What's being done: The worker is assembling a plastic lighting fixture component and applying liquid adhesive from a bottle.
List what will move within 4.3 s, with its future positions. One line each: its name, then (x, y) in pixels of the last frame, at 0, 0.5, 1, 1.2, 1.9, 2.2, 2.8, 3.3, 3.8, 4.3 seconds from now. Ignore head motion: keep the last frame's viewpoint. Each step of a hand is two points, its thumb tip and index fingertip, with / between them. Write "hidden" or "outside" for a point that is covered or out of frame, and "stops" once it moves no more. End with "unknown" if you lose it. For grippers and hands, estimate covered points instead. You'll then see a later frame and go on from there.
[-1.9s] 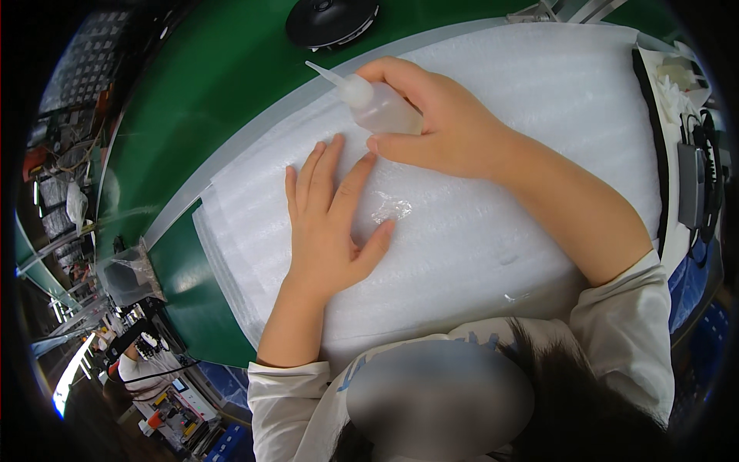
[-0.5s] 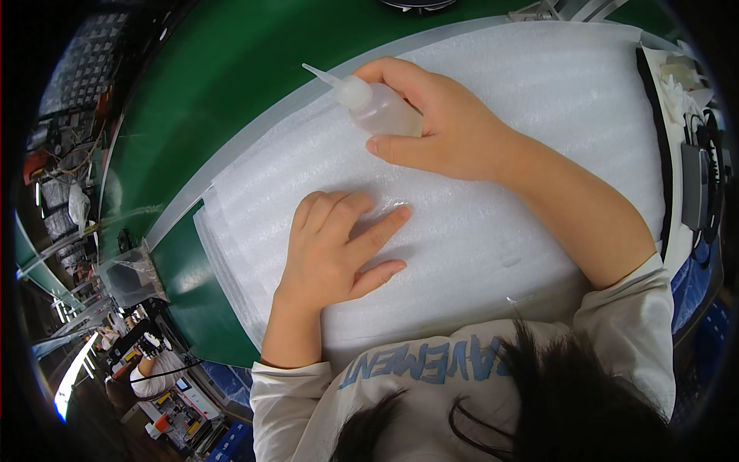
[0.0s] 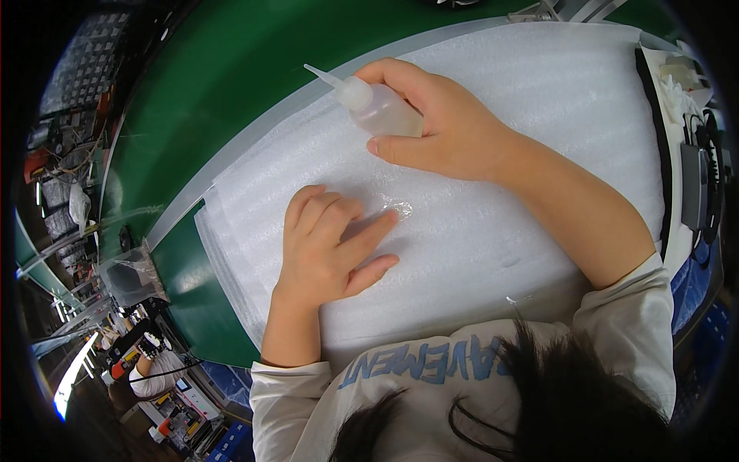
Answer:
translucent glue squeeze bottle with nozzle: (381, 111) (383, 113) (380, 114) (383, 113) (377, 118) (368, 120) stops
left hand: (394, 262)/(390, 217) (398, 255)/(399, 211) (410, 263)/(416, 196) (406, 259)/(408, 197) (398, 248)/(405, 225) (386, 247)/(400, 226) (389, 254)/(400, 235) (392, 256)/(406, 239) stops

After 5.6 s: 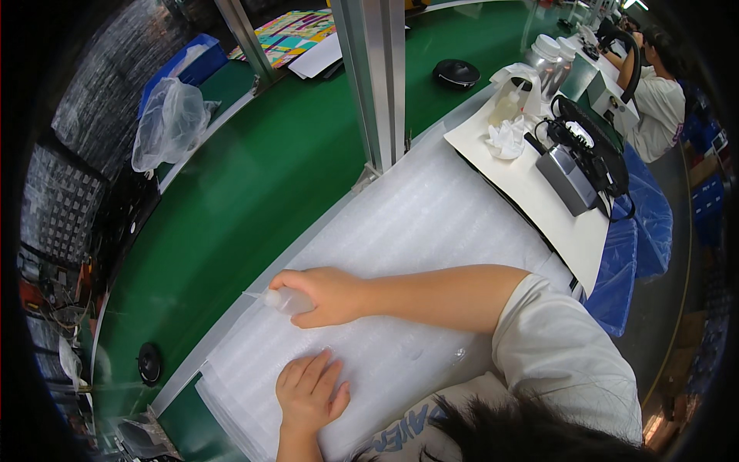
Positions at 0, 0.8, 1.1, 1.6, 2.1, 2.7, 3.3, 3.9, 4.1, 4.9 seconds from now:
left hand: (343, 383)/(338, 367) (343, 381)/(340, 364) (344, 380)/(341, 363) (341, 378)/(338, 363) (338, 378)/(337, 363) (336, 377)/(335, 364) (333, 376)/(333, 363) stops

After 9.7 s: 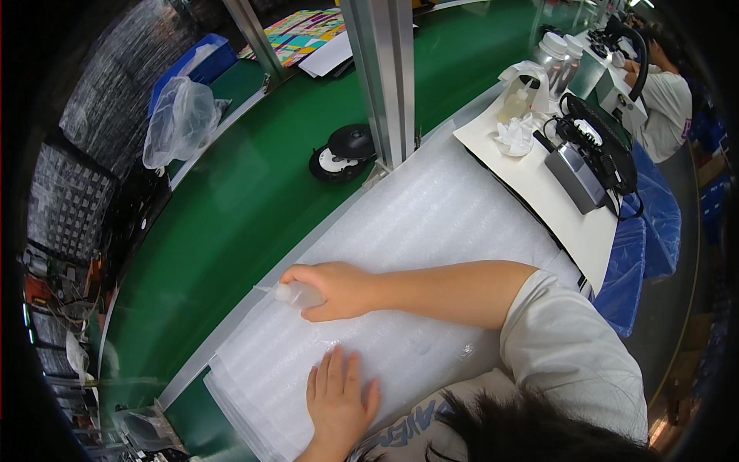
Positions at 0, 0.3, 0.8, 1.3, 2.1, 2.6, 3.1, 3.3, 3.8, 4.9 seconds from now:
translucent glue squeeze bottle with nozzle: (300, 295) (300, 294) (300, 294) (300, 294) (301, 294) (301, 295) (301, 293) (300, 296) (309, 290) (322, 275)
left hand: (373, 384)/(352, 357) (366, 382)/(347, 354) (363, 380)/(346, 353) (364, 381)/(350, 355) (363, 379)/(352, 355) (364, 379)/(353, 355) (365, 378)/(352, 350) (370, 381)/(358, 352) (363, 373)/(353, 350) (378, 357)/(340, 322)
right hand: (310, 316)/(286, 284) (309, 316)/(286, 284) (310, 316)/(286, 284) (309, 316)/(286, 284) (310, 316)/(287, 284) (310, 317)/(286, 285) (310, 315)/(288, 283) (307, 317)/(285, 285) (314, 312)/(293, 280) (328, 298)/(304, 269)

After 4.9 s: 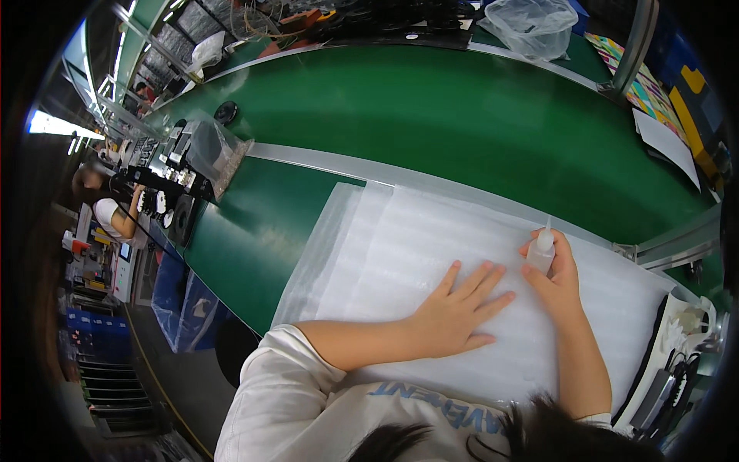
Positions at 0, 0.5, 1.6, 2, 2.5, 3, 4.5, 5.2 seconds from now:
left hand: (489, 342)/(512, 294) (488, 357)/(512, 310) (488, 358)/(499, 312) (487, 352)/(496, 316) (484, 351)/(496, 316) (478, 350)/(497, 316) unknown
right hand: (523, 271)/(535, 234) (528, 270)/(537, 237) (542, 276)/(541, 239) (540, 276)/(539, 240) (539, 277)/(539, 243) (536, 273)/(538, 238) stops

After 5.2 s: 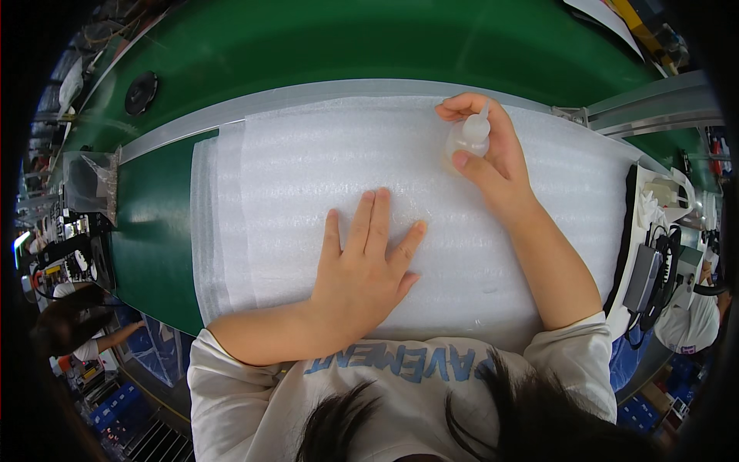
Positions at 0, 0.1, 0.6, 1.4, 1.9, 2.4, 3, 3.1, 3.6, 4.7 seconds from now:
left hand: (406, 281)/(423, 224) (405, 284)/(423, 226) (406, 288)/(397, 217) (403, 278)/(388, 210) (391, 290)/(387, 218) (396, 296)/(386, 217) (410, 290)/(388, 212) (411, 290)/(389, 211) (416, 287)/(389, 210) (418, 284)/(395, 209)
right hand: (455, 157)/(450, 107) (459, 157)/(459, 98) (649, 304)/(680, 262) (483, 226)/(474, 215) (447, 236)/(430, 204) (445, 244)/(426, 211) stops

